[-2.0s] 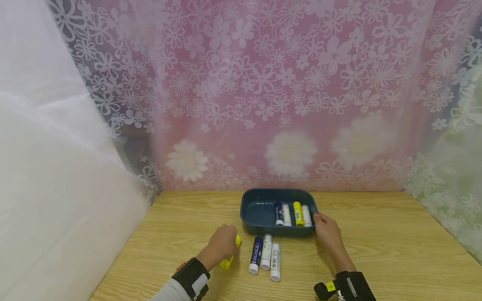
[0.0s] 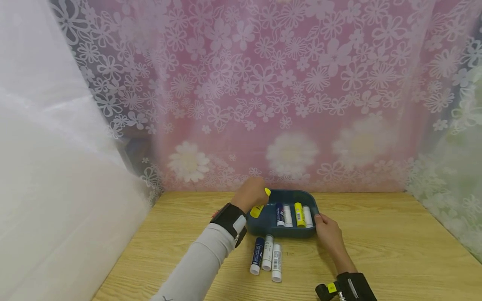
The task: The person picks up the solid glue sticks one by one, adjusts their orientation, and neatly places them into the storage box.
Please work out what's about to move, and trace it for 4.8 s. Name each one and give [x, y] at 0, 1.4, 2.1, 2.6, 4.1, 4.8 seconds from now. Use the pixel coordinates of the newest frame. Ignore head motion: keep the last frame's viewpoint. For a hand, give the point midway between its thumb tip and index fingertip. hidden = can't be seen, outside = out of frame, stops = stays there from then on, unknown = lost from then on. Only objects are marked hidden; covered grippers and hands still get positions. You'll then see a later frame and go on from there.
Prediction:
yellow glue stick: [261, 204] [267, 205] [273, 212] [275, 214] stops
left hand: [267, 199] [273, 198] [278, 208] [279, 209] [281, 212] [280, 213]

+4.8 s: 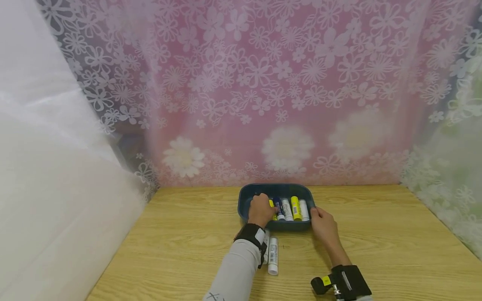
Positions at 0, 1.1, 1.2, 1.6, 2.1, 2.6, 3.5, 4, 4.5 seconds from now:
left hand: [277, 207] [274, 205] [274, 204] [273, 204] [269, 200] [265, 204] [258, 234] [256, 246] [257, 247]

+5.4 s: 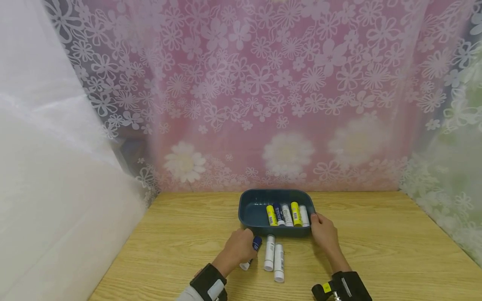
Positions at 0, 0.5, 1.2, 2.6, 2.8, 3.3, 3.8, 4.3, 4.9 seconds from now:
dark blue glue stick: [251, 253] [251, 253] [251, 253] [249, 244] [251, 238] [254, 221] [256, 211] [259, 209] [261, 209]
left hand: [255, 248] [254, 247] [255, 249] [255, 241] [255, 236] [259, 221] [262, 210] [265, 205] [268, 203]

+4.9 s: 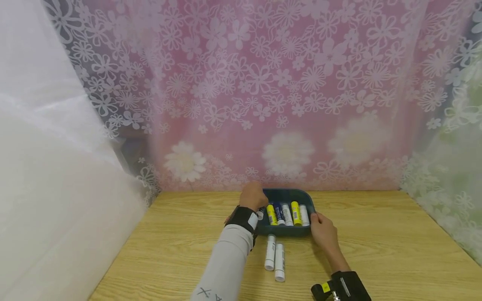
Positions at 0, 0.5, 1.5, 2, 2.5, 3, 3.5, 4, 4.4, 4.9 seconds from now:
left hand: [267, 203] [268, 204] [267, 211] [270, 213] [270, 213] [270, 213] [269, 210] stops

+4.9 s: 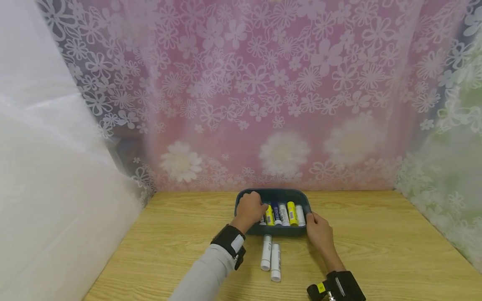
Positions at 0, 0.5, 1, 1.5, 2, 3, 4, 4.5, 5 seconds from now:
left hand: [266, 209] [270, 216] [268, 230] [267, 245] [269, 249] [264, 249] stops

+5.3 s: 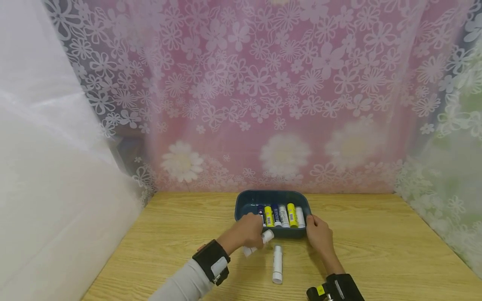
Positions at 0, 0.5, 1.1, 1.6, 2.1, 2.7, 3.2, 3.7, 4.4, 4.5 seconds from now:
white glue stick: [258, 243] [256, 226] [257, 205] [255, 200] [254, 206] [256, 213] stops
left hand: [262, 242] [261, 223] [263, 206] [260, 199] [259, 203] [260, 214] stops

